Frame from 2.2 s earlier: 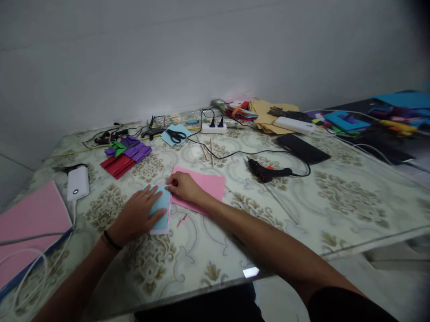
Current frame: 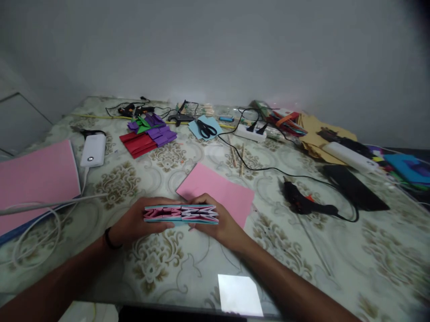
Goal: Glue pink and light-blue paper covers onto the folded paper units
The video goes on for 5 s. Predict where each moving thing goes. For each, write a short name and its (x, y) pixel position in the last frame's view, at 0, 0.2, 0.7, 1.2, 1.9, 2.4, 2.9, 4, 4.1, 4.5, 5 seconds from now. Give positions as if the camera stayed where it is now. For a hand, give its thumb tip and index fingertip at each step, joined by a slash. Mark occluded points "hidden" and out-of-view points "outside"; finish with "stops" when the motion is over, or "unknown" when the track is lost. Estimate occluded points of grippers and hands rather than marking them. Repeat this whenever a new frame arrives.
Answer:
folded paper stack with light-blue cover: (181, 214) (183, 218) (184, 221) (181, 224) (201, 176) (171, 147) (142, 186) (157, 219) (171, 217) (179, 223) (177, 218)
small pink paper sheet: (218, 194) (218, 194) (218, 194) (218, 194) (218, 194) (218, 194) (213, 193) (225, 179) stops
left hand: (173, 226)/(179, 206) (173, 227)/(181, 211) (171, 226)/(180, 221) (169, 227)/(164, 220) (200, 183)/(195, 170) (168, 159)/(162, 146) (140, 193)/(143, 181) (135, 212)/(147, 187) (148, 217)/(161, 191) (164, 219)/(173, 190) unknown
right hand: (189, 225)/(191, 208) (189, 229)/(185, 212) (191, 226)/(183, 215) (192, 227)/(196, 227) (210, 164)/(212, 168) (212, 186)/(214, 175) (213, 178)/(214, 166) (209, 173)/(201, 164) (201, 193)/(190, 173) (192, 218)/(197, 174) (192, 208)/(207, 166)

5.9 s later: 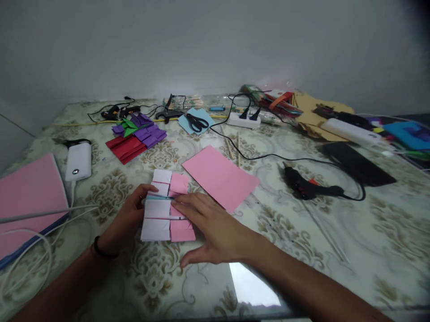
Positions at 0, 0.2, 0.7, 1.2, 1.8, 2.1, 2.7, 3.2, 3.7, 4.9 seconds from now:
folded paper stack with light-blue cover: (168, 207) (167, 203) (171, 200) (171, 209) (168, 211) (170, 216) (174, 219) (158, 205) (171, 213) (175, 214)
left hand: (161, 211)/(156, 193) (160, 210)/(154, 194) (163, 217)/(155, 197) (165, 212)/(158, 196) (163, 208)/(163, 197) (160, 211)/(161, 202) (161, 216)/(149, 188) (144, 210)/(139, 203) (163, 225)/(171, 207) (168, 228)/(168, 216)
right hand: (177, 256)/(170, 206) (185, 232)/(172, 204) (192, 222)/(177, 207) (183, 199)/(181, 197) (177, 199)/(180, 201) (180, 203)/(189, 206) (184, 214)/(186, 204) (186, 214)/(194, 210) (178, 225)/(174, 212) (183, 224)/(175, 209)

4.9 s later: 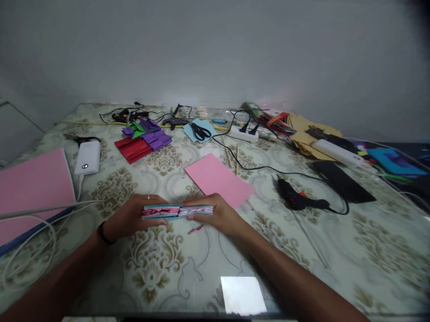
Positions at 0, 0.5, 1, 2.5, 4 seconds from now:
folded paper stack with light-blue cover: (178, 211) (180, 213) (187, 214) (180, 182) (201, 161)
left hand: (170, 223)/(171, 213) (170, 222)/(176, 197) (169, 217)/(174, 211) (171, 164)/(171, 163) (208, 149)/(202, 151)
right hand: (186, 220)/(178, 206) (187, 217)/(178, 206) (182, 221)/(175, 214) (191, 160)/(194, 166) (208, 155)/(212, 152)

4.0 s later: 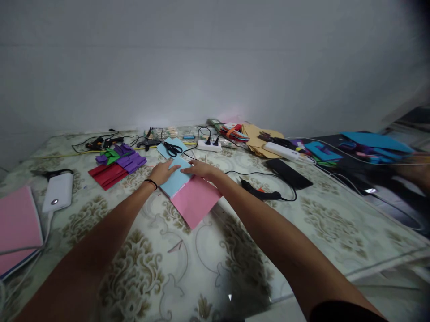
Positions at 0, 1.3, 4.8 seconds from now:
folded paper stack with light-blue cover: (175, 177) (157, 212) (152, 214)
small pink paper sheet: (195, 199) (159, 255) (165, 232)
left hand: (180, 166)/(176, 168) (146, 218)/(142, 205) (145, 241)/(153, 222)
right hand: (180, 172)/(184, 168) (171, 215)/(169, 202) (179, 213)/(191, 218)

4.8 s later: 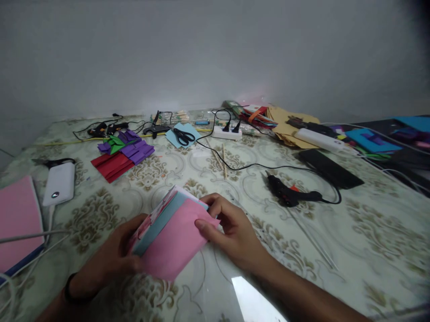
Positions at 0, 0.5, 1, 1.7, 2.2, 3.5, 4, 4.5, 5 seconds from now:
folded paper stack with light-blue cover: (161, 220) (175, 249) (176, 272) (175, 250) (173, 256) (172, 258) (166, 286) (170, 273) (169, 240)
small pink paper sheet: (177, 240) (197, 255) (183, 248) (177, 233) (174, 236) (176, 241) (163, 265) (170, 257) (178, 227)
left hand: (153, 255)/(162, 227) (168, 251)/(171, 244) (162, 255)/(167, 239) (161, 252)/(163, 246) (165, 256)/(170, 237) (162, 257)/(161, 251) (165, 298)/(164, 264) (168, 285)/(173, 260) (167, 253)/(162, 244)
right hand: (196, 222)/(212, 228) (182, 254)/(188, 228) (181, 284)/(174, 247) (186, 249)/(179, 224) (196, 272)/(175, 226) (194, 266)/(181, 221) (185, 300)/(169, 267) (183, 270)/(172, 255) (176, 250)/(168, 236)

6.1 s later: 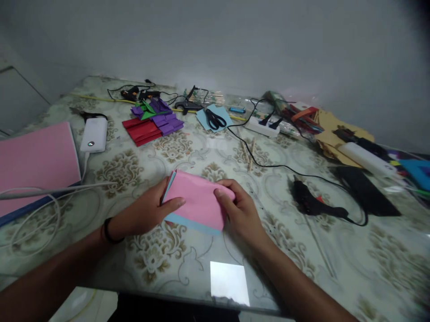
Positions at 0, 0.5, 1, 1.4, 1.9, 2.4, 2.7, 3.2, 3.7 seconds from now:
folded paper stack with light-blue cover: (191, 218) (198, 221) (195, 222) (194, 227) (191, 246) (192, 263) (192, 271) (193, 272) (200, 217)
small pink paper sheet: (196, 199) (201, 199) (199, 202) (199, 207) (201, 226) (205, 242) (207, 254) (209, 255) (205, 238)
left hand: (186, 198)/(185, 188) (187, 194)/(188, 189) (185, 196)/(186, 192) (186, 205)/(183, 196) (190, 219)/(188, 214) (191, 230)/(190, 222) (193, 239)/(194, 228) (195, 239)/(192, 225) (201, 238)/(191, 219)
right hand: (215, 189)/(214, 190) (222, 188)/(222, 187) (214, 195)/(210, 192) (217, 197)/(218, 210) (207, 215)/(214, 229) (200, 217)/(209, 236) (195, 216)/(210, 236) (195, 213)/(199, 225) (212, 224)/(211, 223)

